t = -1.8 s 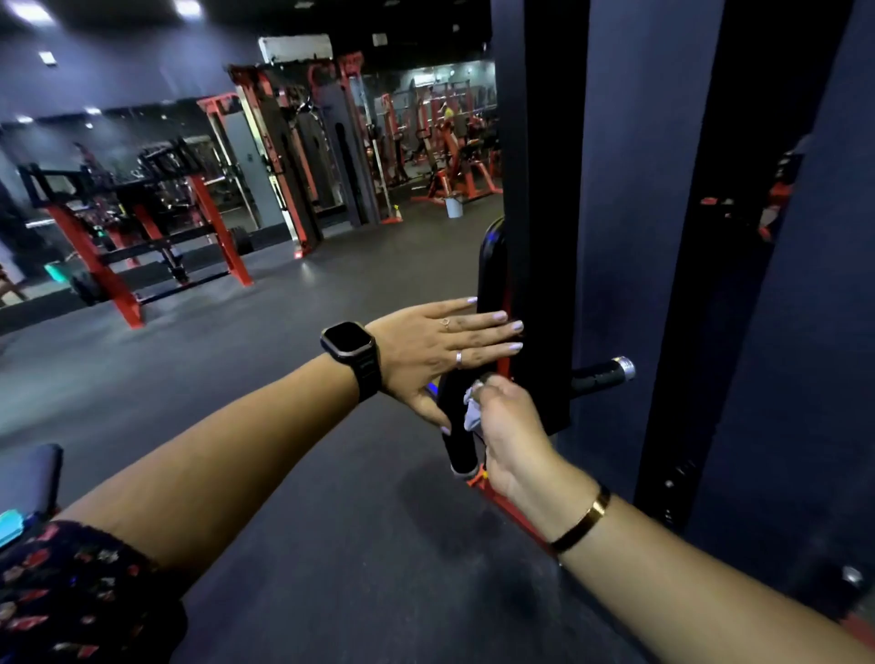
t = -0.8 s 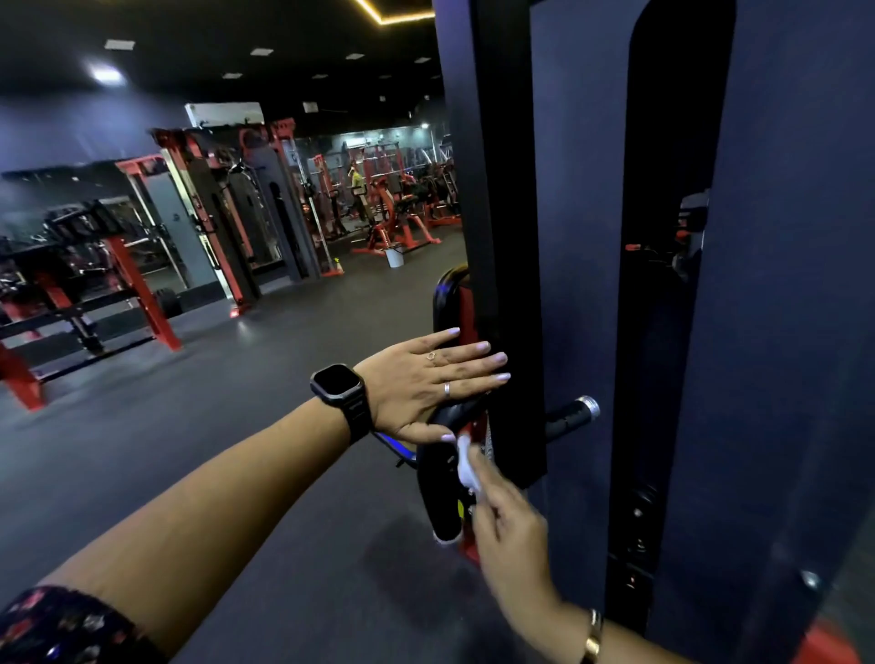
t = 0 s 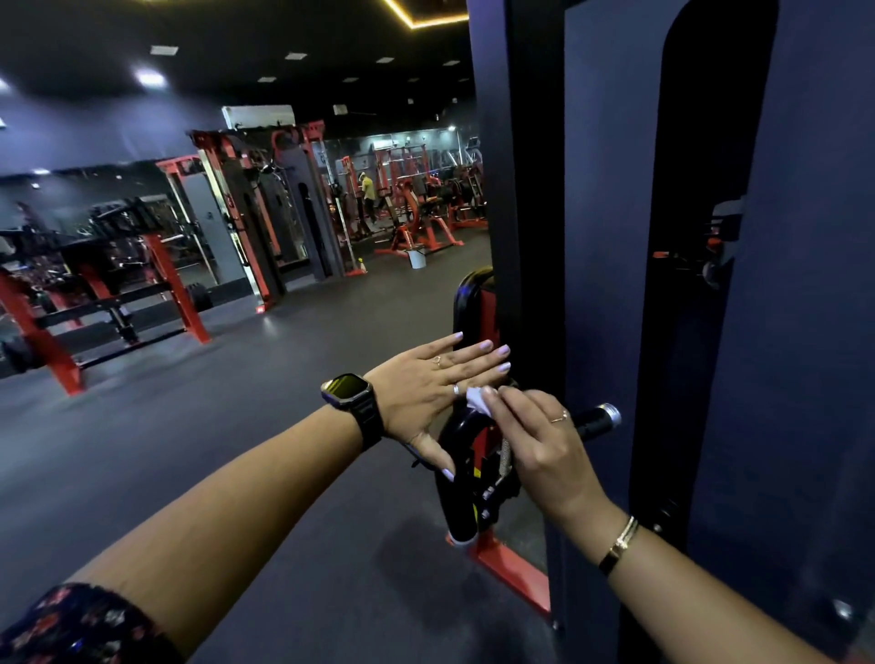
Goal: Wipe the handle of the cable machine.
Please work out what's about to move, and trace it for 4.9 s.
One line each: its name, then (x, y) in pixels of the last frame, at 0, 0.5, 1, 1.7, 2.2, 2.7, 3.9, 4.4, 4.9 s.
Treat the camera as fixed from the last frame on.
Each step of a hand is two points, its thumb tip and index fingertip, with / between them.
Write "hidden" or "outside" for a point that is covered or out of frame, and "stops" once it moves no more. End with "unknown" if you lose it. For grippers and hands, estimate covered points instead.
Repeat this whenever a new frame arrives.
small white wipe: (477, 400) (499, 392) (469, 422) (461, 506) (469, 511) (455, 508) (485, 531) (486, 568) (496, 551)
left hand: (460, 467)/(504, 352) (461, 468)/(504, 352) (478, 422)/(506, 361) (483, 404)/(519, 369) (484, 404)/(521, 373) (479, 409)/(513, 374) (466, 453)/(489, 394) (480, 468)/(490, 403) (482, 471)/(496, 408)
right hand: (505, 405)/(494, 381) (507, 412)/(493, 385) (476, 453)/(467, 419) (462, 518)/(443, 496) (476, 529)/(454, 505) (464, 533)/(439, 505) (483, 538)/(467, 530) (494, 561)/(461, 559) (503, 555)/(474, 548)

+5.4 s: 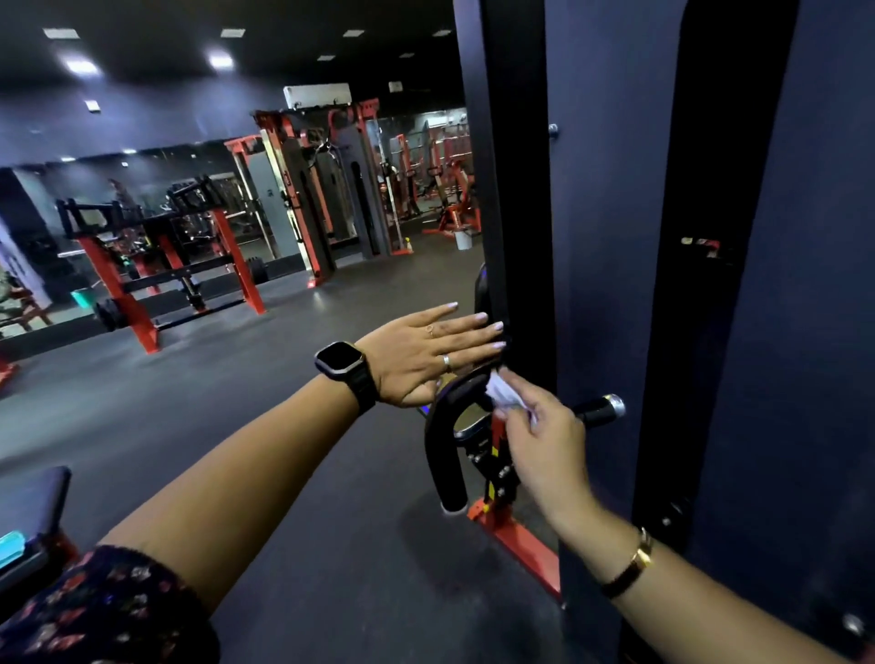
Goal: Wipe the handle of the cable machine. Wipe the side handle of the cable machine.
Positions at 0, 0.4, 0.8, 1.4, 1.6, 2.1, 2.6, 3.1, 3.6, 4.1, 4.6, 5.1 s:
small white wipe: (506, 394) (424, 412) (422, 405) hidden hidden hidden hidden (453, 538) (368, 542) (236, 502) (248, 441) (331, 347)
left hand: (447, 370)/(494, 334) (457, 376)/(499, 340) (458, 368)/(502, 340) (452, 359)/(503, 343) (459, 365)/(501, 347) (446, 370)/(493, 350) (438, 387)/(482, 351) (409, 423)/(457, 378) (345, 492)/(351, 464) (234, 509)/(242, 496) (232, 440)/(238, 429) (317, 339)/(319, 333)
right hand: (515, 406)/(497, 368) (457, 421)/(429, 406) (446, 424)/(429, 408) (429, 449)/(424, 440) (444, 404)/(433, 390) (435, 437)/(423, 421) (464, 448)/(429, 434) (472, 555)/(440, 555) (378, 543)/(377, 530) (234, 506)/(242, 486) (258, 439)/(255, 433) (344, 347)/(339, 344)

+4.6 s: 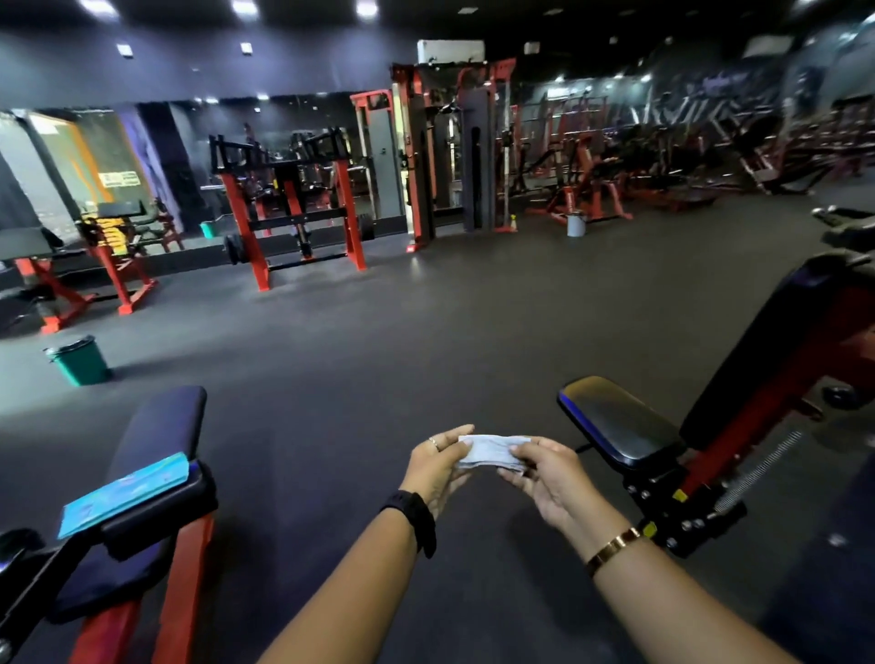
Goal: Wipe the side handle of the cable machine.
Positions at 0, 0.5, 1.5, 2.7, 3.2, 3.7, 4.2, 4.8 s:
small white wipe: (494, 452) (568, 343) outside hidden outside hidden hidden hidden
left hand: (472, 445)/(476, 431) (550, 329)/(551, 321) (869, 383)/outside outside outside outside outside outside
right hand: (508, 453)/(506, 445) (588, 346)/(582, 341) outside outside outside outside outside outside

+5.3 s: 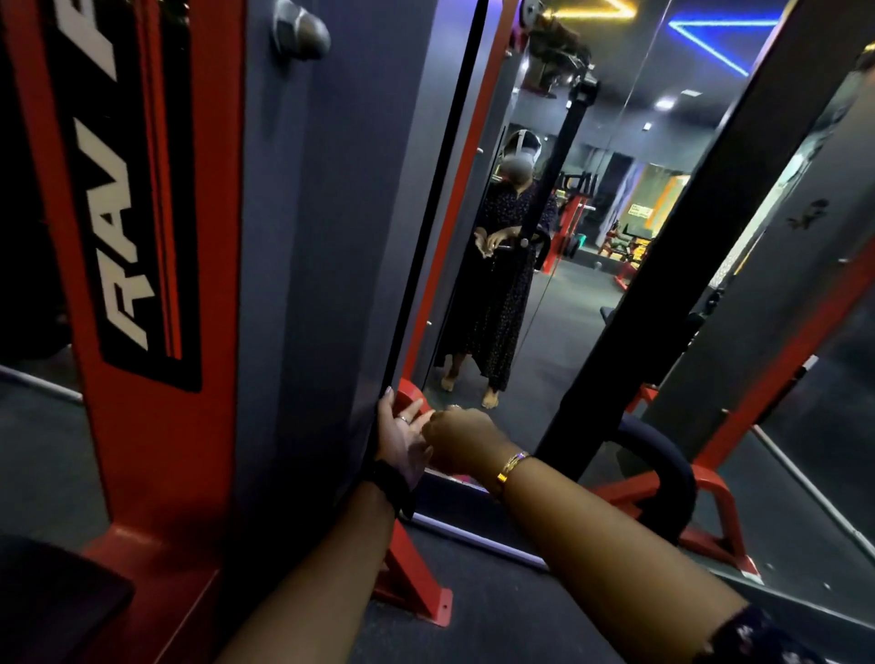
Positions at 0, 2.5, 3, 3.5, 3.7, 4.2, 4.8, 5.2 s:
left hand: (396, 385)/(429, 401) (438, 391)/(468, 398) unknown
right hand: (427, 440)/(430, 434) (480, 433)/(495, 441) unknown

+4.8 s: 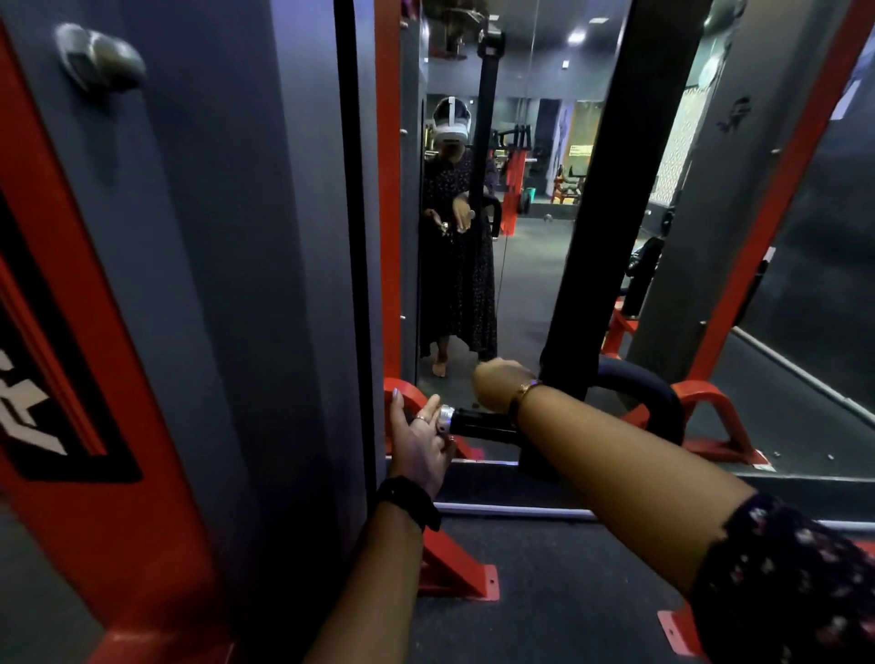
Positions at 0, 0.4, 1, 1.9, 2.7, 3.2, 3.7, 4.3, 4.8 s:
small white wipe: hidden hidden hidden hidden (499, 402) (488, 406) (495, 403) (465, 398) (493, 378)
left hand: (401, 390)/(443, 398) (397, 390)/(436, 396) (376, 409)/(425, 409) (453, 456)/(457, 390) (474, 445)/(448, 385) (479, 443)/(449, 385) (479, 470)/(448, 403) (484, 459)/(451, 390) (474, 483)/(456, 397)
right hand: (481, 378)/(478, 366) (453, 394)/(455, 393) (446, 449)/(445, 454) (489, 441)/(479, 421) (505, 465)/(528, 438) (480, 426)/(476, 412) (504, 467)/(516, 438) (485, 463)/(475, 411) (486, 396)/(486, 389)

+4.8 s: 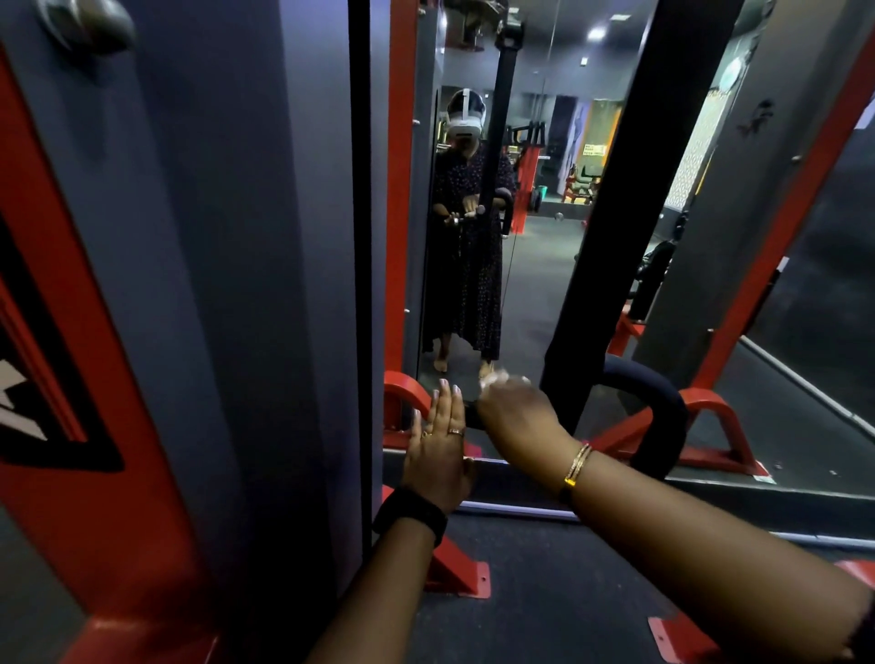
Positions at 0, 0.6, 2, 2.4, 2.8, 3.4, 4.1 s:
small white wipe: (495, 378) (471, 416) hidden hidden hidden (439, 387) (401, 471)
left hand: (470, 483)/(456, 395) (463, 440)/(460, 389) (387, 401)/(411, 395) (424, 388)/(440, 386) (425, 375)/(440, 386) (407, 360)/(428, 373) (373, 476)/(370, 448)
right hand: (487, 396)/(488, 389) (476, 408)/(456, 407) (438, 411)/(421, 395) (469, 397)/(472, 390) (456, 414)/(458, 414) (456, 353)/(434, 370) (426, 463)/(418, 450)

